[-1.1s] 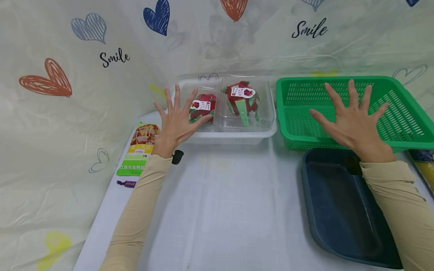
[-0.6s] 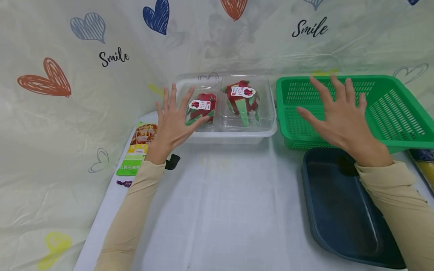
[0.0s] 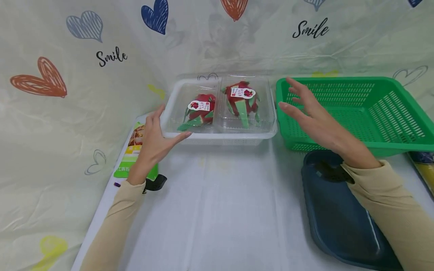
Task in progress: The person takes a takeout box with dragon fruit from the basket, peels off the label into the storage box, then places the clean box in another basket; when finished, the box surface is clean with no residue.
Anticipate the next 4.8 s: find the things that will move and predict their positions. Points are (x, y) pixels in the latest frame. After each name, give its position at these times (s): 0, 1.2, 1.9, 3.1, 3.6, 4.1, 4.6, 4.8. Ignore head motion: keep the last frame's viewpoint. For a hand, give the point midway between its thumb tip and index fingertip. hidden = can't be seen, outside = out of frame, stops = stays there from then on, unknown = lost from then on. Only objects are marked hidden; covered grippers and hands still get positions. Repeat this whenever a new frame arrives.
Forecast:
clear plastic box with dragon fruit: (245, 102) (245, 102) (245, 102) (243, 101) (243, 98) (242, 92) stops
white and red fruit label sticker: (243, 93) (243, 93) (243, 93) (239, 91) (236, 89) stops
right hand: (290, 89) (276, 92) (279, 86) (281, 89) (275, 86) (271, 82) (273, 87) (275, 88)

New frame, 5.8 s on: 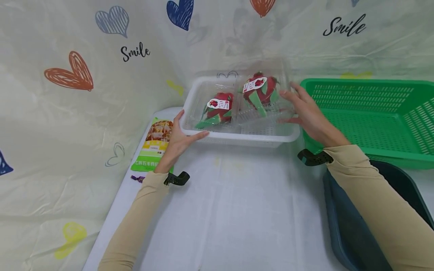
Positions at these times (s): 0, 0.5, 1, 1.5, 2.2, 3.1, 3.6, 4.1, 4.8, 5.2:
clear plastic box with dragon fruit: (263, 92) (263, 92) (264, 92) (274, 88) (276, 124) (265, 210) (264, 205) (264, 206) (264, 204) (260, 196)
white and red fruit label sticker: (255, 84) (256, 85) (256, 84) (267, 74) (264, 105) (251, 203) (248, 200) (249, 199) (253, 204) (252, 195)
left hand: (199, 121) (199, 121) (199, 121) (199, 121) (200, 121) (200, 121) (199, 121) (205, 129) (234, 170) (231, 168)
right hand: (292, 83) (291, 81) (292, 82) (309, 77) (324, 106) (300, 170) (288, 170) (288, 170) (289, 170) (299, 158)

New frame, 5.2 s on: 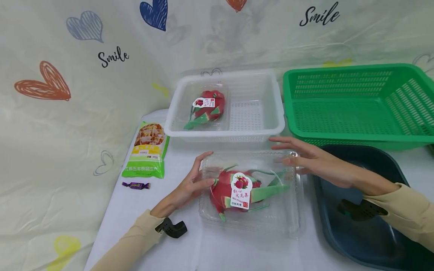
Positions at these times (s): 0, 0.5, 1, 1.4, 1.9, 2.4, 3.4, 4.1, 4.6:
clear plastic box with dragon fruit: (250, 191) (252, 182) (250, 175) stops
white and red fruit label sticker: (241, 190) (244, 180) (244, 171) (245, 168) (244, 165) (245, 166) stops
left hand: (219, 166) (218, 159) (217, 150) (218, 149) (217, 147) (216, 148) (222, 167) (236, 172) (236, 172)
right hand: (284, 150) (291, 161) (289, 152) (289, 150) (287, 147) (287, 148) (289, 149) (300, 144) (263, 155)

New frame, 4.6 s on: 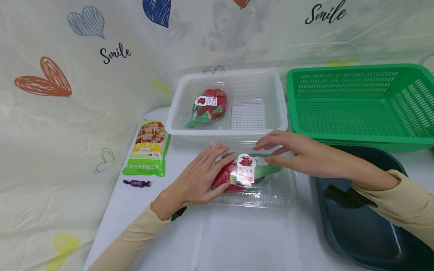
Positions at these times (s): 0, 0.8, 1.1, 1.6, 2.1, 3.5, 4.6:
right hand: (266, 155) (246, 159) (245, 157) (247, 158) (250, 160) (248, 159) (256, 172)

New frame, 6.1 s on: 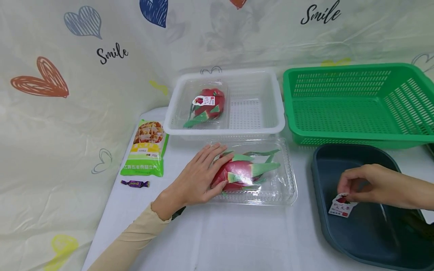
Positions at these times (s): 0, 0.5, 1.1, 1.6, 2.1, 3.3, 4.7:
white and red fruit label sticker: (342, 205) (335, 202) stops
left hand: (236, 170) (236, 170) (236, 170) (236, 170) (236, 170) (215, 166) (211, 167)
right hand: (351, 200) (340, 195) (335, 191) (338, 181) (322, 164) (290, 159) (295, 156)

